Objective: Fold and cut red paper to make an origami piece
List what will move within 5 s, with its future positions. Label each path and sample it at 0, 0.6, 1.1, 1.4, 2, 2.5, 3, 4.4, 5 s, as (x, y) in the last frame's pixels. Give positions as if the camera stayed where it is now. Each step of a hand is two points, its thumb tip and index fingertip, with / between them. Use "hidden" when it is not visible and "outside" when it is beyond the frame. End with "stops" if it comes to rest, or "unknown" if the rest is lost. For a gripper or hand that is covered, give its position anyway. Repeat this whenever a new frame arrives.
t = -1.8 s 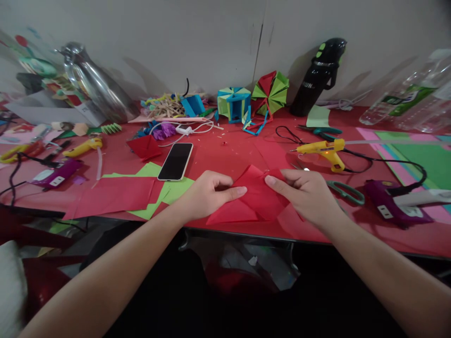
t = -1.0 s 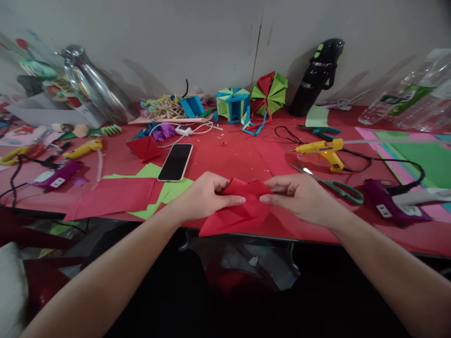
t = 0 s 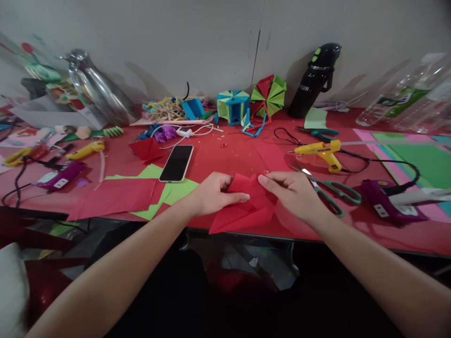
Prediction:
folded red origami paper: (247, 204) (246, 207) (245, 215) (244, 223) (244, 226) (242, 212) (244, 198) (238, 181) (236, 175)
left hand: (252, 199)/(247, 199) (252, 199)/(252, 198) (253, 209)/(242, 211) (256, 219)/(226, 209) (255, 223)/(226, 207) (248, 210)/(226, 207) (244, 193)/(218, 196) (241, 178)/(231, 185) (232, 166)/(231, 166)
right hand: (259, 180)/(260, 192) (258, 185)/(268, 198) (253, 193)/(264, 206) (246, 199)/(254, 207) (244, 192)/(246, 199) (255, 194)/(278, 204) (265, 188)/(261, 185) (255, 206)/(253, 172) (260, 198)/(246, 200)

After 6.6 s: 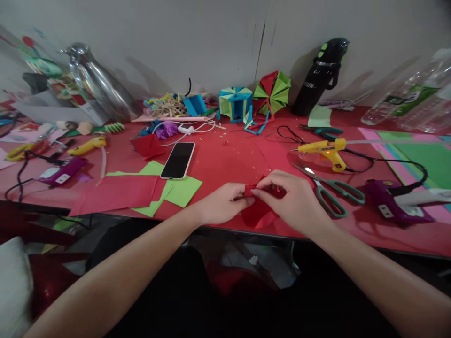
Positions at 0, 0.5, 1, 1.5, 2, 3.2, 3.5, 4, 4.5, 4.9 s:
folded red origami paper: (256, 207) (257, 209) (252, 186) (251, 185) (258, 191) (260, 191) (258, 190) stops
left hand: (258, 202)/(254, 207) (257, 198)/(258, 207) (242, 177)/(243, 186) (242, 172)/(242, 182) (250, 177)/(248, 188) (253, 176)/(254, 191) (247, 174)/(248, 185) (246, 176)/(246, 184) (248, 174)/(247, 186) (245, 173)/(245, 184)
right hand: (257, 190)/(257, 193) (255, 188)/(264, 194) (264, 185)/(262, 181) (263, 186)/(258, 174) (262, 185)/(252, 182) (266, 180)/(257, 179) (263, 185)/(252, 181) (261, 185)/(251, 176) (264, 183)/(252, 174) (261, 187)/(248, 177)

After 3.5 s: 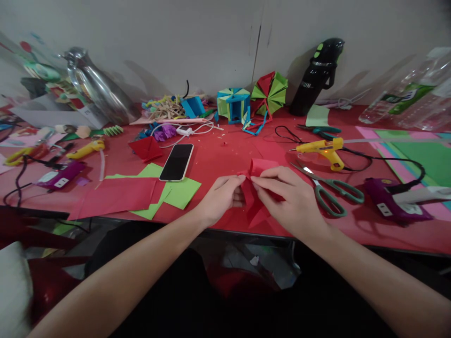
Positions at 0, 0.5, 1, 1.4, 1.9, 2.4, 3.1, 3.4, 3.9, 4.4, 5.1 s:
folded red origami paper: (256, 192) (255, 192) (256, 190) (255, 191) (254, 185) (257, 173) (249, 176) (262, 183) (265, 184) (257, 182) (255, 205)
left hand: (246, 175)/(247, 186) (244, 177)/(245, 185) (246, 175)/(245, 187) (243, 174)/(243, 185) (242, 168)/(242, 183) (237, 165)/(229, 187) (239, 168)/(236, 188) (257, 187)/(247, 204) (250, 195)/(247, 206) (245, 173)/(247, 180) (248, 197)/(248, 187)
right hand: (261, 186)/(250, 182) (259, 186)/(249, 177) (263, 184)/(250, 175) (259, 188)/(247, 178) (244, 203)/(240, 184) (262, 182)/(256, 177) (264, 190)/(260, 164) (281, 188)/(266, 172) (289, 185)/(271, 179) (282, 183)/(268, 177) (268, 181)/(256, 170)

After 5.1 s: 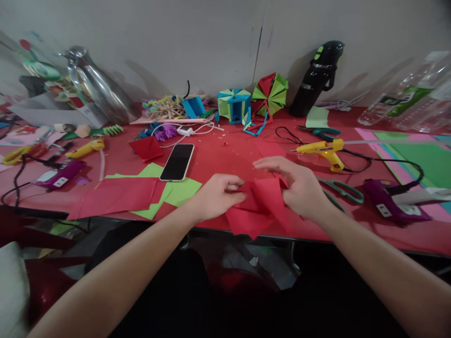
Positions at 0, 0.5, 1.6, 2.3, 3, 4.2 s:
folded red origami paper: (256, 205) (254, 196) (256, 177) (249, 161) (254, 168) (253, 170)
left hand: (249, 197)/(250, 187) (248, 181)/(249, 190) (243, 168)/(245, 174) (229, 159)/(230, 162) (234, 161)/(238, 161) (240, 174)/(238, 156)
right hand: (270, 182)/(258, 170) (257, 190)/(261, 190) (253, 195)/(263, 196) (277, 170)/(279, 166) (265, 189)/(266, 179) (262, 187)/(267, 184)

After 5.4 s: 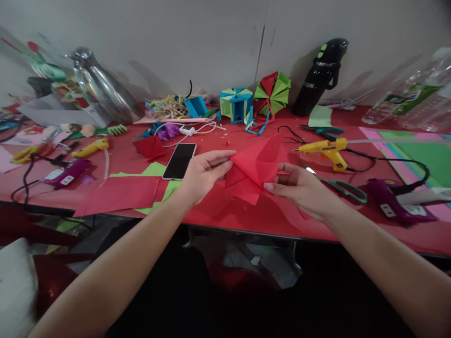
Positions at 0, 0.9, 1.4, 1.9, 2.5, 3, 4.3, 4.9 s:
folded red origami paper: (255, 169) (248, 172) (242, 171) (240, 174) (257, 163) (256, 189) (255, 178) (249, 177)
left hand: (235, 164)/(236, 153) (256, 201)/(263, 172) (262, 188)/(251, 171) (246, 182)/(235, 190) (250, 176)/(259, 163) (228, 182)/(232, 179) (234, 162)/(235, 163) (232, 159)/(233, 159)
right hand: (266, 187)/(269, 177) (263, 191)/(261, 182) (264, 191)/(255, 182) (256, 195)/(245, 177) (260, 185)/(270, 152) (263, 192)/(270, 179) (266, 192)/(253, 174) (258, 199)/(246, 180)

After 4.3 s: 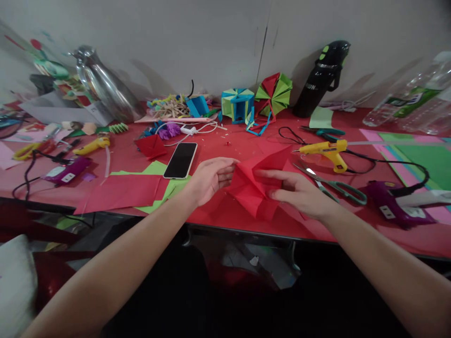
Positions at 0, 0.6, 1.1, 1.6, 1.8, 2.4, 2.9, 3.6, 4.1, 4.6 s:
folded red origami paper: (256, 178) (250, 177) (245, 177) (245, 175) (244, 176) (243, 172) (241, 174) (242, 171) stops
left hand: (235, 162)/(236, 163) (233, 159)/(234, 159) (235, 157)/(237, 168) (234, 156)/(237, 157) (238, 169)/(236, 158) (236, 163)/(233, 158) (239, 166)/(235, 159) (247, 172)/(244, 167) stops
right hand: (267, 192)/(254, 174) (258, 199)/(247, 180) (258, 193)/(253, 166) (256, 190)/(260, 172) (256, 195)/(258, 185) (255, 186)/(257, 189) (255, 185)/(267, 201) (259, 178)/(269, 196) (259, 183)/(262, 192) (258, 182)/(267, 196)

